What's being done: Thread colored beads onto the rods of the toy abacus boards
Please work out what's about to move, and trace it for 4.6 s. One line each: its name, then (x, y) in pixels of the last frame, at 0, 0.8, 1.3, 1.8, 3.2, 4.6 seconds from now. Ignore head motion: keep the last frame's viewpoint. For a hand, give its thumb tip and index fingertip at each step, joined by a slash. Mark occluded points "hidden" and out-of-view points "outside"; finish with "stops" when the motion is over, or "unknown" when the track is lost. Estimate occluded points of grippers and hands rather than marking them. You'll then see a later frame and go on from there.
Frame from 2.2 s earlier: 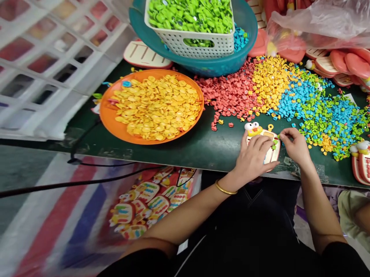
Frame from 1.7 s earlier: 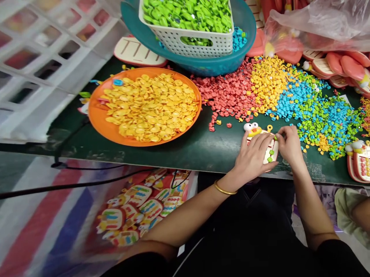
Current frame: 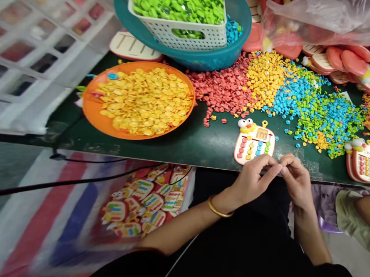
duck toy abacus board: (254, 144) (253, 146) (239, 155) hidden hidden hidden
duck toy abacus board: hidden hidden hidden (342, 63) (243, 155) (243, 154)
left hand: (277, 164)/(277, 165) (249, 143)/(243, 125) (232, 163)/(223, 132) (198, 194)/(204, 186) (247, 169)/(241, 142) (241, 163)/(243, 148)
right hand: (283, 164)/(280, 168) (270, 136)/(271, 135) (262, 140)/(256, 133) (320, 66)/(316, 64) (254, 150)/(246, 151) (241, 138)/(228, 135)

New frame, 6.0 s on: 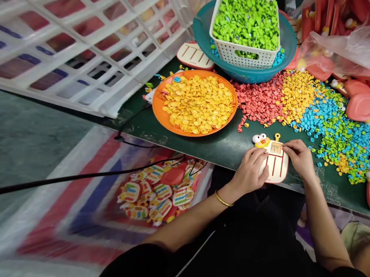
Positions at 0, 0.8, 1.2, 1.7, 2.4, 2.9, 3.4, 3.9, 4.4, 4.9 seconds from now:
left hand: (267, 168)/(270, 157) (268, 167)/(269, 153) (270, 166)/(267, 160) (270, 166)/(267, 165) (269, 166)/(271, 154) (268, 165)/(274, 154) (273, 165)/(276, 154) (270, 165)/(279, 152) (272, 163)/(277, 154) (274, 165)/(282, 153)
right hand: (286, 146)/(284, 145) (282, 139)/(278, 136) (288, 155)/(280, 152) (269, 140)/(264, 136) (269, 126)/(265, 127) (287, 156)/(280, 154) (254, 130)/(251, 129) (292, 146)/(288, 146) (283, 129)/(280, 129) (289, 150)/(282, 149)

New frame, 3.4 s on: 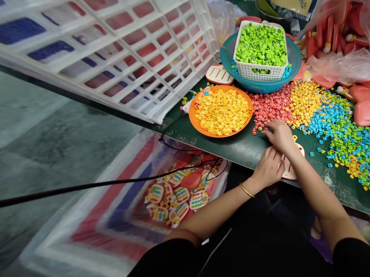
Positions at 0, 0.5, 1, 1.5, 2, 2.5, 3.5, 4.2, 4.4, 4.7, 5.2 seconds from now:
left hand: (284, 163)/(287, 152) (281, 163)/(290, 151) (283, 161)/(288, 152) (285, 163)/(293, 152) (288, 164)/(294, 152) (288, 162)/(285, 154) (290, 164)/(298, 153) (289, 162)/(297, 152) (290, 163)/(300, 156) (293, 166)/(296, 157) (295, 167)/(300, 157)
right hand: (266, 132)/(263, 131) (301, 145)/(297, 146) (293, 130)/(289, 131) (298, 149)/(292, 149) (300, 132)/(296, 134) (295, 147)/(287, 145) (298, 128)/(295, 128) (312, 139)/(309, 136) (319, 135)/(317, 136) (319, 134)/(317, 133) (304, 146)/(299, 146)

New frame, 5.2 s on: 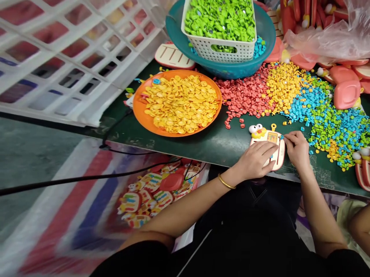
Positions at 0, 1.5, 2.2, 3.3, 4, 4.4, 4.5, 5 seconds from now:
duck toy abacus board: (269, 148) (270, 147) (274, 146) stops
left hand: (275, 162)/(280, 150) (278, 159)/(281, 148) (282, 161)/(287, 145) (287, 162)/(289, 137) (287, 168)/(288, 144) (287, 165)/(288, 133) (287, 165)/(289, 138) (287, 166)/(288, 137)
right hand: (284, 138)/(279, 138) (291, 140)/(286, 139) (300, 135)/(296, 136) (301, 136)/(296, 134) (301, 131)/(301, 131) (290, 132)/(287, 134) (302, 128)/(298, 128) (289, 137)/(282, 136)

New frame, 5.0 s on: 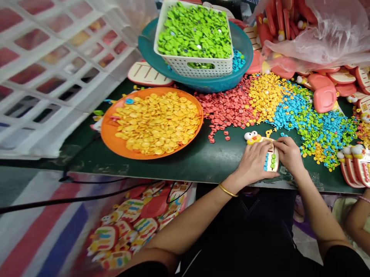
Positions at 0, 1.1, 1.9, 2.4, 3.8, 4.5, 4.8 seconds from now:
duck toy abacus board: (263, 154) (262, 155) (263, 164) hidden hidden hidden hidden
duck toy abacus board: (324, 99) (324, 99) (324, 99) (326, 97) (253, 166) stops
left hand: (277, 174)/(275, 146) (279, 150)/(280, 159) (259, 158)/(254, 143) unknown
right hand: (276, 145)/(269, 145) (279, 155)/(276, 152) (277, 153)/(274, 148) (313, 98)/(331, 92) (267, 155)/(261, 154) (252, 130)/(248, 130) (261, 134)/(259, 135)

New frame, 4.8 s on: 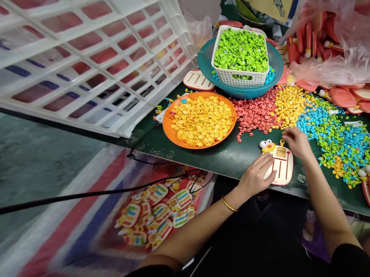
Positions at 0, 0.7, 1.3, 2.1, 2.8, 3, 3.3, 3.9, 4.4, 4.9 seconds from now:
right hand: (283, 139)/(281, 140) (272, 140)/(267, 139) (293, 155)/(288, 152) (255, 135)/(254, 137) (291, 155)/(286, 156) (285, 162)/(280, 163) (275, 138)/(273, 135) (291, 152)/(289, 154) (290, 140)/(287, 139) (290, 161)/(283, 158)

